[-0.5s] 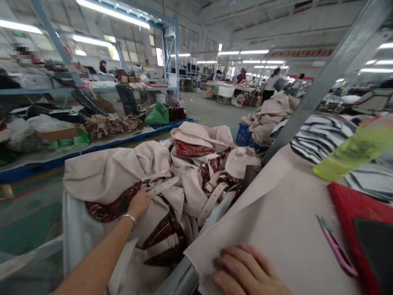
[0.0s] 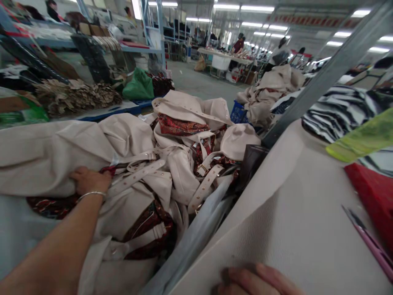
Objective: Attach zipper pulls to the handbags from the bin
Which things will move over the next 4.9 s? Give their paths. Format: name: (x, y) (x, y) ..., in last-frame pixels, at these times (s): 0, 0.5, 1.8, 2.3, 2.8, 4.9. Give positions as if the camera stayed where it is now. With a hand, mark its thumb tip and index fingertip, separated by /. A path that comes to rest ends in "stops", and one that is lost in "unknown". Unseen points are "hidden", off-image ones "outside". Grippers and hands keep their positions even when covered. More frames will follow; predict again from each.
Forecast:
beige handbag with red patterned lining: (52, 160) (43, 168) hidden hidden hidden hidden
left hand: (111, 169)/(83, 172) (96, 175)/(93, 181) unknown

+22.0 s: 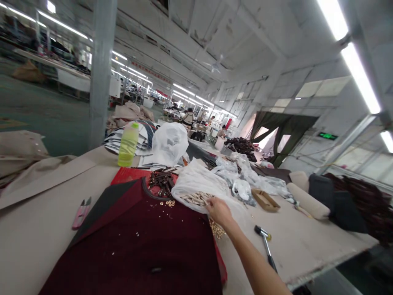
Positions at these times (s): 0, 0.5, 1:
beige zipper pull strap: hidden (213, 205) outside
right hand: (204, 205)/(206, 205) (208, 201)/(212, 207) outside

